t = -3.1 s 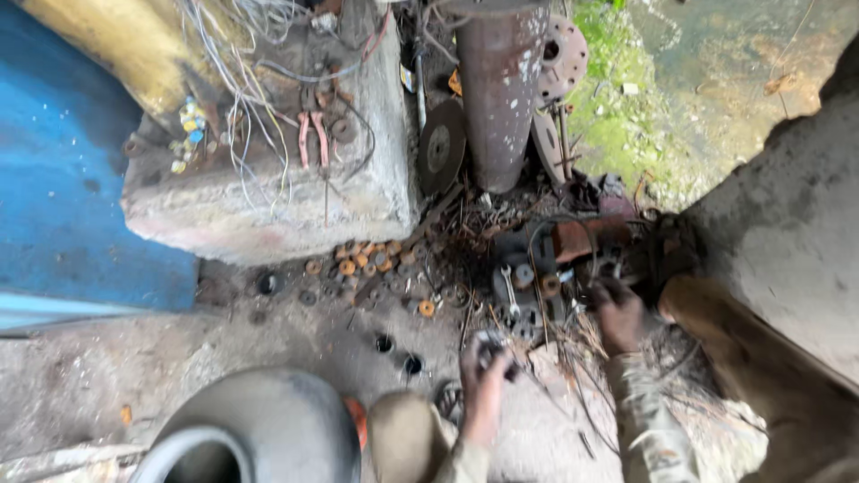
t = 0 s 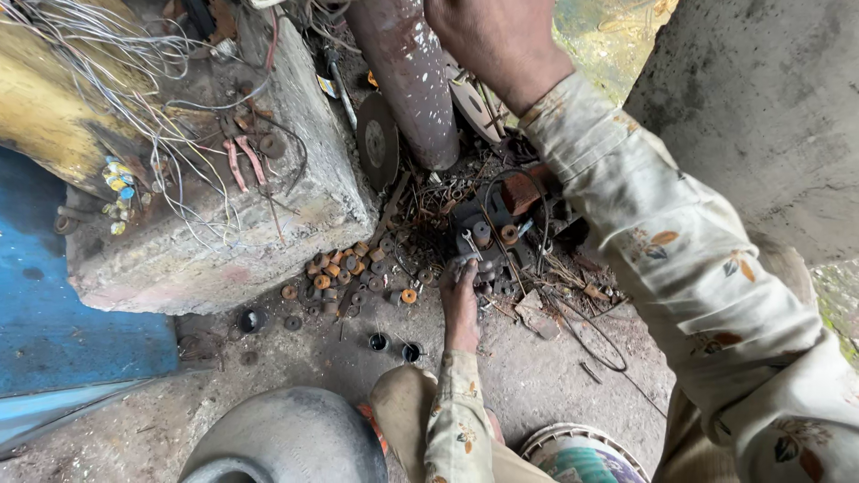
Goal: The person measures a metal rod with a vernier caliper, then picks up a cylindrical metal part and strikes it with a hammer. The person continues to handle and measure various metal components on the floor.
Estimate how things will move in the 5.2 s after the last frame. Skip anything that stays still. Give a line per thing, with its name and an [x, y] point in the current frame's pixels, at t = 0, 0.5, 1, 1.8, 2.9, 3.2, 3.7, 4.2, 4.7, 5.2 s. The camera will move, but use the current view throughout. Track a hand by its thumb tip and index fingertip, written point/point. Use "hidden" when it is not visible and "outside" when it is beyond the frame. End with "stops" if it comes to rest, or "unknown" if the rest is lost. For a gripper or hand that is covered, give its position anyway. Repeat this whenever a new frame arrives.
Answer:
small dark metal cup: [411, 353] [411, 353] [411, 353] [411, 353] [411, 353] [411, 353] [402, 325] [405, 321] stops
small dark metal part: [463, 267] [469, 272] [448, 271] [447, 258] hidden hidden hidden hidden hidden hidden
left hand: [471, 262]/[475, 258] [458, 261]/[461, 256] [434, 264]/[437, 256] [443, 245]/[446, 238] [415, 331]/[386, 327] [416, 327]/[392, 324] [422, 326]/[396, 321] [427, 324]/[401, 315] stops

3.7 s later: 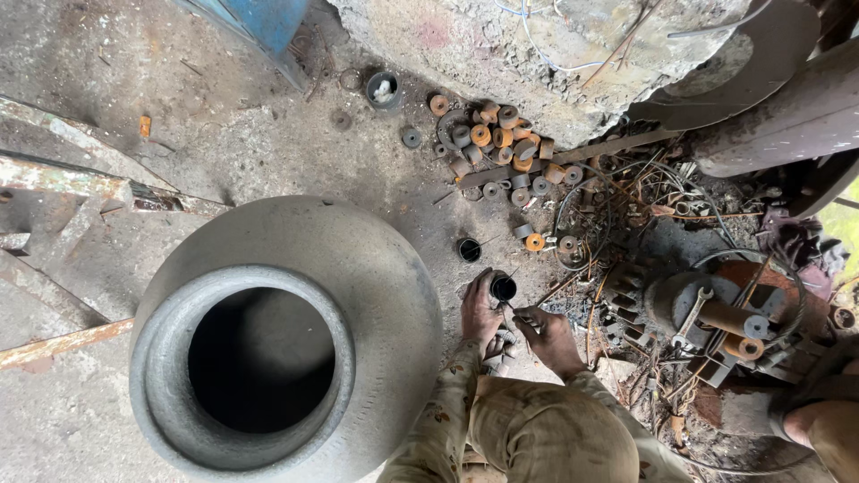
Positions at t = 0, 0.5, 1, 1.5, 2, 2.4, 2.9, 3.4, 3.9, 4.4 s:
small dark metal cup: [468, 250] [468, 250] [468, 250] [468, 250] [468, 250] [468, 250] [470, 268] [653, 334] outside outside
small dark metal cup: [501, 287] [514, 293] [521, 297] [526, 290] [517, 296] [508, 307] [508, 307] hidden hidden hidden
thin metal rod: hidden hidden hidden hidden hidden hidden hidden [722, 324] outside outside
left hand: [507, 302]/[493, 270] [518, 310]/[508, 274] [523, 316]/[516, 278] [519, 308]/[515, 273] [518, 311]/[505, 280] [498, 316]/[488, 281] [490, 275]/[461, 251] [662, 374]/[646, 305] outside outside
right hand: [516, 322]/[514, 315] [532, 291]/[528, 280] [542, 302]/[539, 300] [553, 298]/[553, 299] [539, 311]/[538, 308] [534, 341]/[539, 311] [585, 355]/[590, 335] [814, 468]/[841, 399] unknown

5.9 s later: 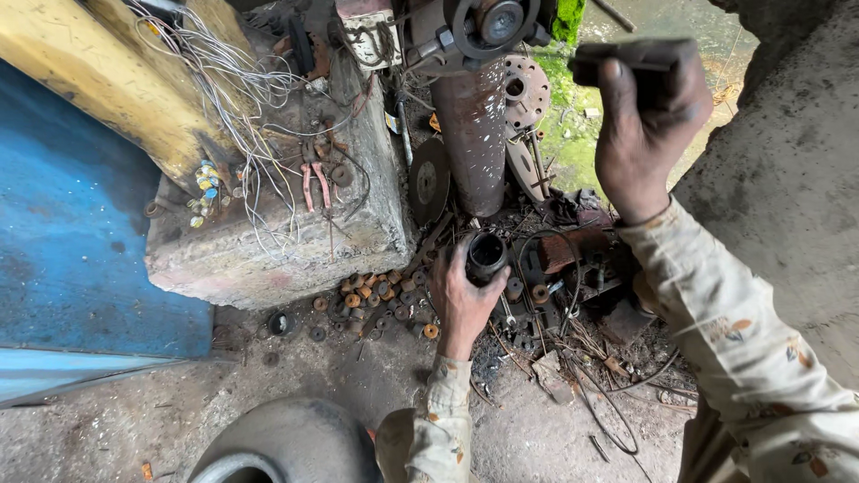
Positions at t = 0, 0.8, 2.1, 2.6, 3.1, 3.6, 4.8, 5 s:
small dark metal cup: [485, 256] [458, 262] [464, 270] [467, 266] [467, 266] [467, 267] [463, 261] [456, 259]
thin metal rod: [617, 59] [556, 78] [506, 276] [508, 257] [578, 135] [522, 81] [530, 67] [520, 73]
left hand: [506, 268]/[466, 234] [475, 275]/[438, 245] [473, 290]/[450, 245] [485, 279]/[450, 243] [484, 280]/[451, 246] [484, 280]/[451, 245] [480, 274]/[446, 241] [476, 271]/[443, 240]
right hand: [614, 55]/[615, 59] [537, 80]/[557, 98] [497, 277]/[494, 273] [516, 257]/[517, 256] [572, 131]/[578, 139] [518, 88]/[536, 98] [529, 93]/[548, 106] [520, 96]/[542, 108]

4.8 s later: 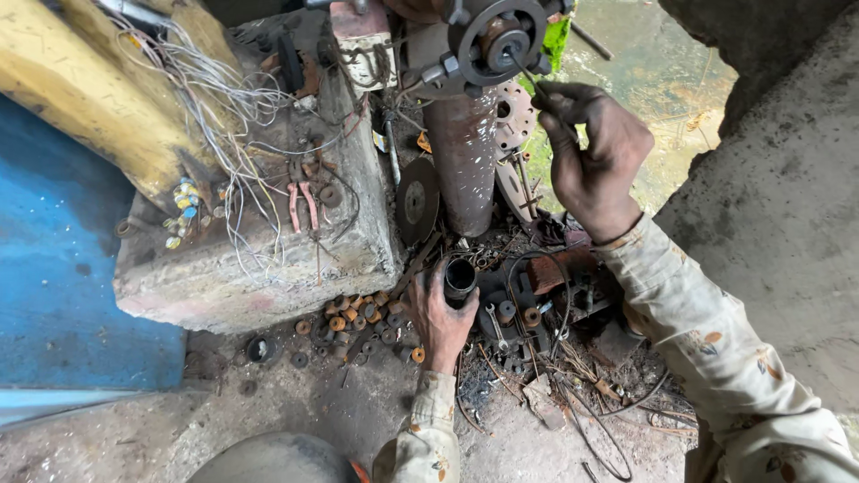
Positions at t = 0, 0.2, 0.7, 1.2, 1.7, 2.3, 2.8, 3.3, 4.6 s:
thin metal rod: [538, 89] [529, 94] [549, 94] [517, 214] [499, 283] [507, 268] [593, 120] [544, 96] [539, 88]
right hand: [541, 115]/[561, 129] [532, 117]/[555, 131] [555, 100]/[565, 115] [512, 299]/[514, 299] [498, 289]/[502, 288] [525, 259]/[524, 261] [637, 111]/[637, 131] [538, 107]/[556, 115] [551, 89]/[561, 97]

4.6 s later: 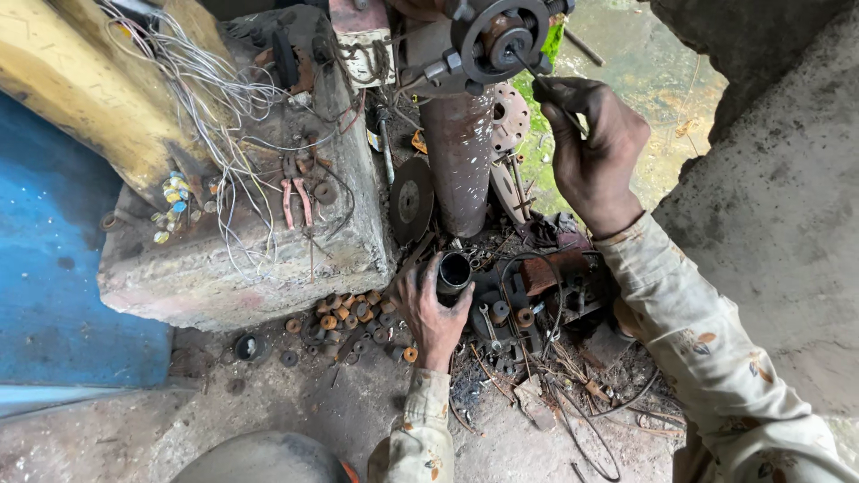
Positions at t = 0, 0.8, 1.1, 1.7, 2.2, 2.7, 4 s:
small dark metal cup: [454, 274] [345, 349] [354, 379] [359, 384] [362, 397] stops
small dark metal cup: hidden hidden [404, 383] [404, 383] [404, 383] [410, 383] [520, 461]
thin metal rod: [545, 89] [366, 329] [340, 370] [340, 370] [340, 370] hidden hidden
left hand: [474, 286]/[440, 252] [369, 352]/[332, 337] [373, 377]/[346, 376] [375, 383]/[341, 388] [420, 396]/[388, 388] [423, 389]/[395, 379] [539, 471]/[489, 438]
right hand: [555, 92]/[565, 99] [363, 327]/[364, 324] [389, 353]/[388, 349] [438, 392]/[429, 378] [432, 396]/[426, 384] [415, 375]/[420, 370] [577, 465]/[575, 451]

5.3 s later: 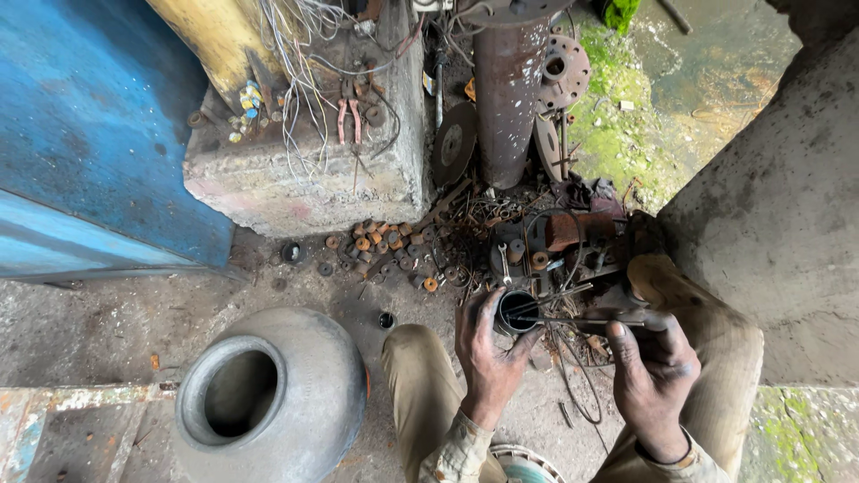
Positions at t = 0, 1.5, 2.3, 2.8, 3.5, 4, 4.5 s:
small dark metal cup: [517, 313] [473, 215] [473, 209] [474, 211] [475, 209] [481, 215] [486, 217]
thin metal rod: [577, 321] [578, 12] [578, 17] [576, 24] [539, 190] [511, 204] [518, 213]
left hand: [544, 328]/[499, 286] [496, 224]/[461, 202] [499, 215]/[462, 193] [497, 210]/[464, 192] [494, 216]/[460, 192] [497, 224]/[467, 192] [499, 222]/[467, 191]
right hand: [616, 327]/[619, 319] [574, 42]/[591, 57] [573, 46]/[588, 64] [573, 46]/[587, 57] [552, 182]/[565, 187] [505, 223]/[507, 216] [508, 217]/[514, 212]

